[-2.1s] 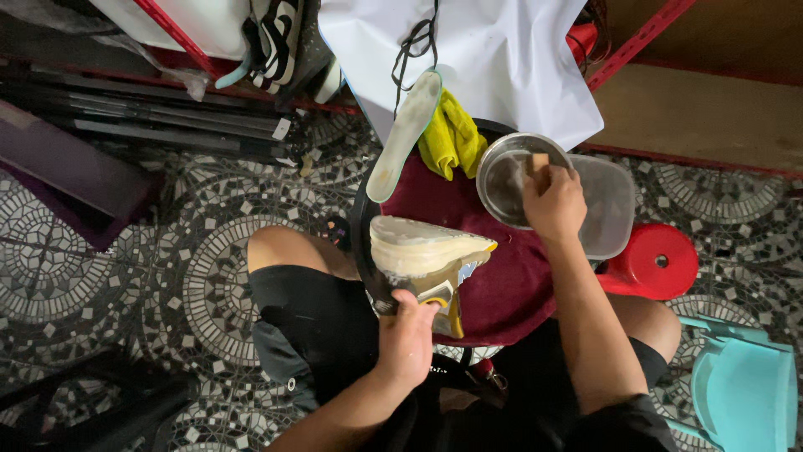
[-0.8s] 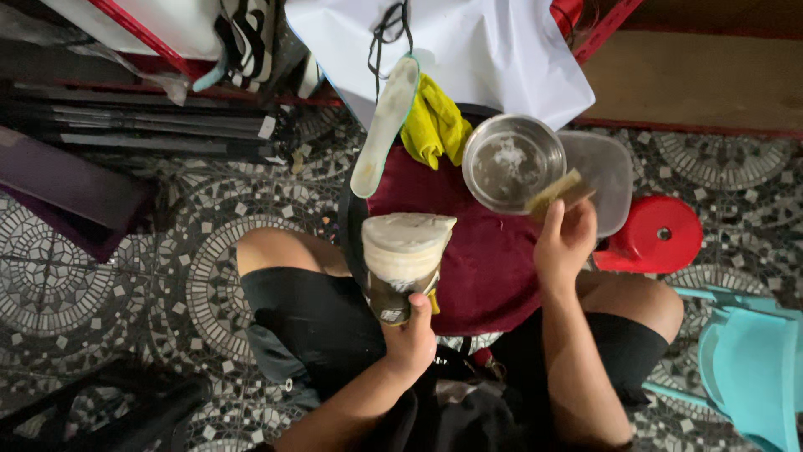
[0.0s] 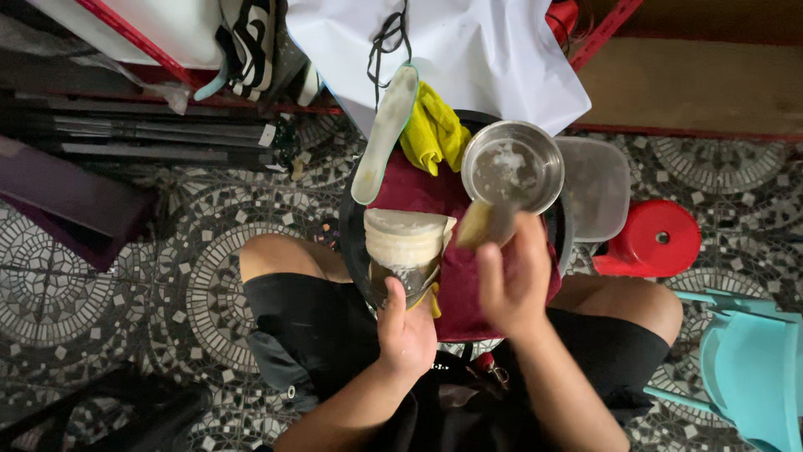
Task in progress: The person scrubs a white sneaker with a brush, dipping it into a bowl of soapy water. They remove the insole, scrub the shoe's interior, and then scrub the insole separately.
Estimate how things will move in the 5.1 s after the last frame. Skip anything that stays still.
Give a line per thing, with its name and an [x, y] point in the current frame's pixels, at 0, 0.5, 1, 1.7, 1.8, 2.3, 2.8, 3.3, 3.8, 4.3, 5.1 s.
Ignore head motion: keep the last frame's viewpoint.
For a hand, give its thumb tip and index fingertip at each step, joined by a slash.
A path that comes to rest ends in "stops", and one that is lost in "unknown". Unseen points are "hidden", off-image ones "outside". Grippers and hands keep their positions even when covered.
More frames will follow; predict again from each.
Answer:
white-soled sneaker with yellow trim: [405, 257] [404, 255] [410, 275] [420, 267] [421, 271] [415, 269] [407, 264] [412, 259] [416, 260] [419, 263] [428, 260]
wooden scrub brush: [487, 225] [459, 237] [458, 257] [471, 242] [453, 273] [449, 277] [453, 262] [458, 257] [464, 252] [472, 248] [489, 242]
left hand: [390, 283]/[396, 240] [384, 292]/[401, 258] [388, 307]/[424, 275] [400, 299]/[431, 279] [404, 297]/[433, 268] [384, 299]/[416, 266] [366, 293]/[397, 264] [370, 284]/[406, 265] [377, 285]/[409, 268] [390, 289]/[408, 279] [397, 282]/[423, 263]
right hand: [490, 247]/[491, 225] [470, 233]/[461, 216] [476, 252]/[465, 238] [481, 249]/[476, 222] [483, 285]/[466, 254] [482, 283]/[467, 264] [479, 268]/[463, 247] [480, 247]/[469, 233] [483, 265]/[473, 234] [486, 257]/[478, 232] [490, 252]/[493, 225]

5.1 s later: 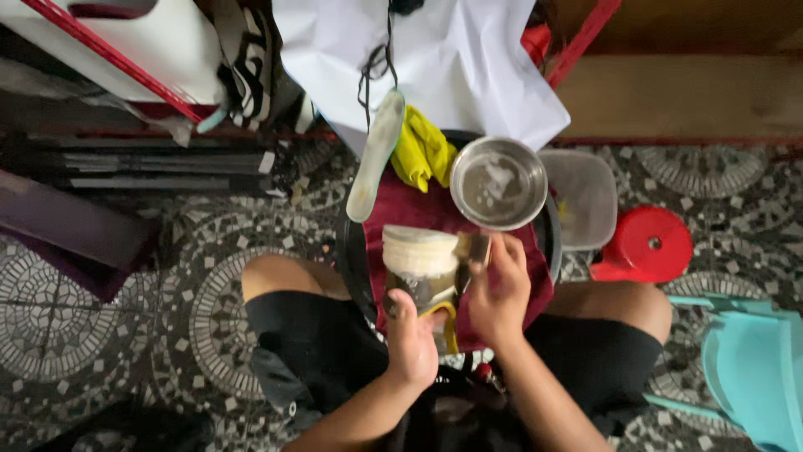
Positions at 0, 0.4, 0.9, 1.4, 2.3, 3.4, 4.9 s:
white-soled sneaker with yellow trim: [422, 270] [420, 266] [420, 261] [417, 259] [412, 260] [403, 264] [406, 301]
wooden scrub brush: [476, 249] [468, 250] [473, 243] [473, 242] [451, 267] [453, 250] [452, 284]
left hand: [393, 292]/[417, 273] [396, 279]/[406, 266] [389, 272]/[408, 258] [383, 281]/[414, 274] [372, 284]/[410, 262] [356, 280]/[385, 254] [433, 319]/[421, 298]
right hand: [477, 258]/[479, 232] [470, 263]/[479, 231] [472, 253]/[490, 224] [473, 253]/[483, 225] [470, 271]/[457, 252] [466, 265]/[466, 238] [464, 280]/[456, 259]

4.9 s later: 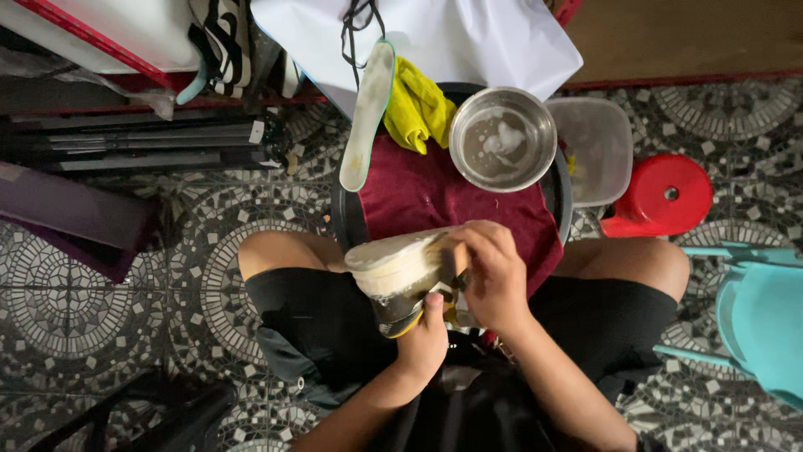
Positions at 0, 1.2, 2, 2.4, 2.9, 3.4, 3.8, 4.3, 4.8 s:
white-soled sneaker with yellow trim: [406, 276] [415, 277] [416, 278] [416, 277] [424, 278] [427, 268] stops
wooden scrub brush: [452, 260] [464, 253] [472, 241] [459, 253] [463, 270] [441, 291] [473, 235] [489, 223] [487, 227]
left hand: [435, 294]/[422, 272] [443, 294]/[433, 275] [446, 290]/[434, 269] [463, 293]/[450, 277] [479, 287]/[441, 261] [473, 280]/[439, 255] [465, 293]/[437, 268] [464, 293]/[437, 265] [459, 284]/[430, 255]
right hand: [465, 255]/[455, 234] [482, 256]/[471, 230] [491, 247]/[471, 225] [482, 260]/[463, 236] [471, 257]/[466, 246] [461, 269]/[451, 268] [487, 233]/[479, 216] [500, 228]/[500, 203] [500, 229]/[488, 210]

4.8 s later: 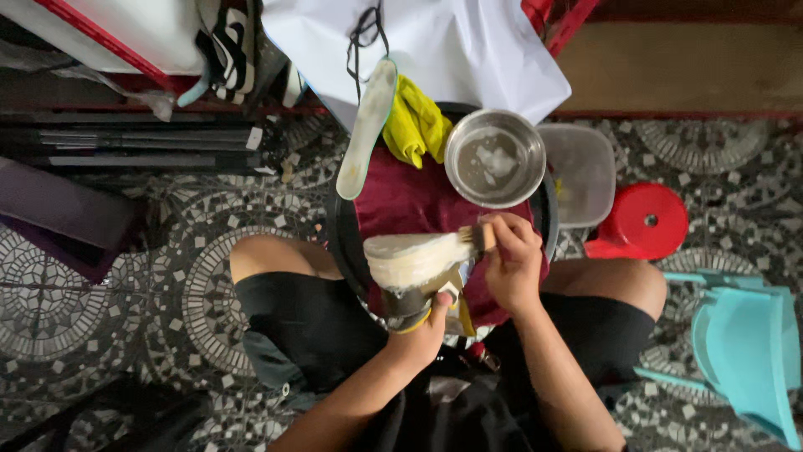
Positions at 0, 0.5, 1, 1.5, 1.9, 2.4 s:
wooden scrub brush: [481, 237] [481, 233] [469, 239] [461, 252] [453, 279] [451, 268]
left hand: [450, 294]/[423, 264] [437, 290]/[426, 268] [439, 288]/[439, 277] [457, 299]/[430, 274] [465, 296]/[441, 276] [457, 294]/[450, 280]
right hand: [492, 240]/[482, 221] [491, 235]/[484, 218] [490, 248]/[474, 221] [466, 237]/[465, 224] [450, 277]/[456, 251] [468, 261]/[457, 244]

